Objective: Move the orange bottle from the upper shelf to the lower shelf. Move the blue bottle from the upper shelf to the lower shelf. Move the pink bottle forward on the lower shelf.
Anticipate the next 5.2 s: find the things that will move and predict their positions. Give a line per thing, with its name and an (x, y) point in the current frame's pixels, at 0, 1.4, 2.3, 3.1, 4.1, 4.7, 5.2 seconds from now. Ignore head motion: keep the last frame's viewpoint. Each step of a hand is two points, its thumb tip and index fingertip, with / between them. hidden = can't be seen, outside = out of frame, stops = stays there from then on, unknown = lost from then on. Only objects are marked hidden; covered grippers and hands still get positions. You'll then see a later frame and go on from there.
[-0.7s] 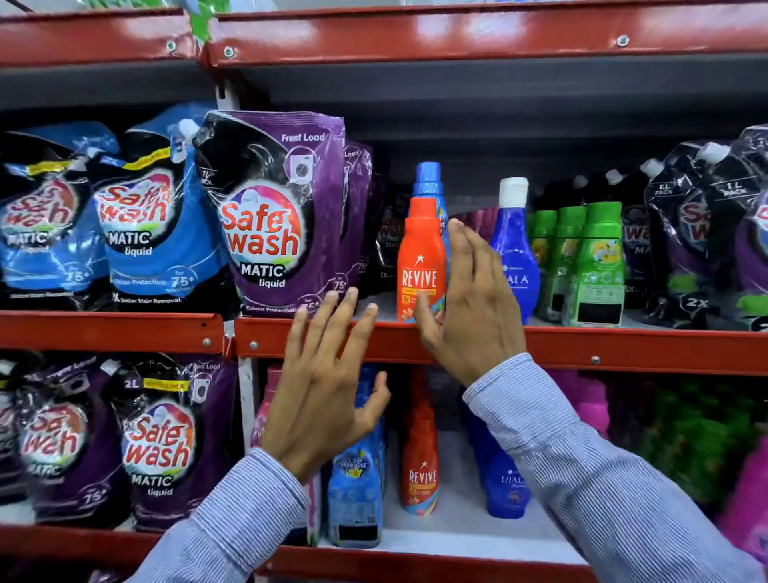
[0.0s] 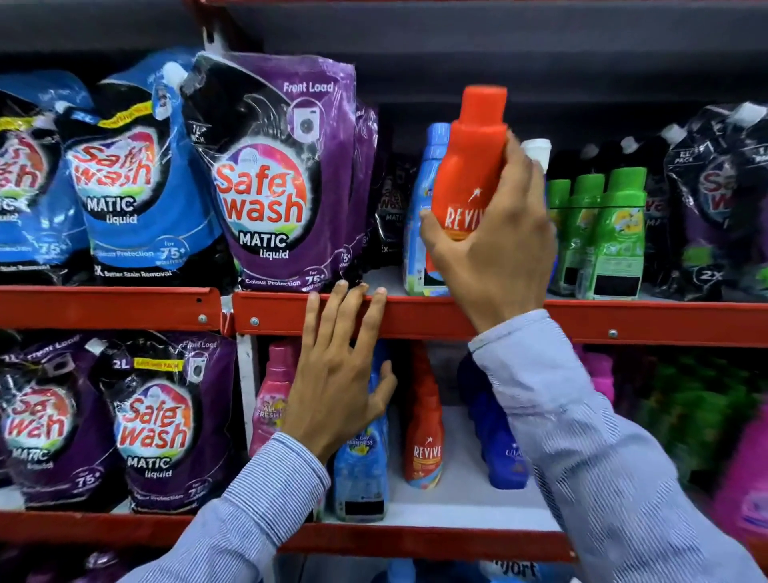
orange Revive bottle: (468, 186) (429, 470) stops
blue Ujala bottle with white cap: (542, 198) (542, 198) (542, 224) (584, 415) (522, 467) stops
pink Vanish bottle: (746, 483) (746, 483) (746, 483) (746, 483) (746, 483) (746, 483) outside
left hand: (387, 363)/(376, 288) (384, 360)/(376, 289) (460, 364)/(456, 288) (464, 355)/(459, 287) (470, 360)/(458, 290) (641, 579)/(628, 501) outside/(600, 533)
right hand: (428, 206)/(510, 133) (424, 450)/(462, 399) (490, 260)/(566, 185) (535, 441)/(595, 379) (492, 497)/(539, 441) (693, 494)/(765, 483) (721, 497)/outside

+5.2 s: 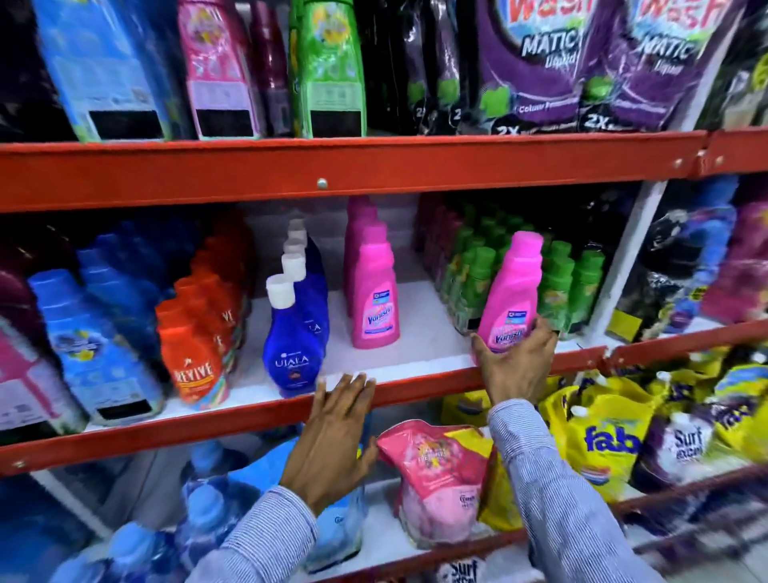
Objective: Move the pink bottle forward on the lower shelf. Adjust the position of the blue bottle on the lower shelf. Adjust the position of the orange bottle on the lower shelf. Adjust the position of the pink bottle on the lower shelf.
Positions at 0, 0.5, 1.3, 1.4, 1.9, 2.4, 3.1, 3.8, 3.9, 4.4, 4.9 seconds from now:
orange Revive bottle: (192, 358) (192, 358) (192, 358) (192, 358) (192, 358) (192, 358) (192, 358) (182, 358) (184, 358) (182, 359) (169, 358)
pink Vanish bottle: (512, 297) (428, 302) (393, 309) stops
left hand: (372, 442)/(370, 384) (350, 444)/(349, 392) (338, 424)/(339, 382) (305, 408)/(305, 376) (282, 388)/(273, 348) (287, 393)/(275, 350) (202, 399)/(203, 379) (182, 388)/(164, 360) (186, 388)/(165, 358) (192, 398)/(168, 365) (280, 393)/(289, 375)
right hand: (473, 336)/(534, 321) (394, 344)/(446, 317) (372, 341)/(429, 312) (370, 341)/(398, 315) (328, 364)/(318, 341) (334, 362)/(333, 342) (312, 372)/(306, 356) (217, 383)/(216, 367) (218, 383)/(218, 367) (218, 380)/(211, 363) (359, 366)/(351, 358)

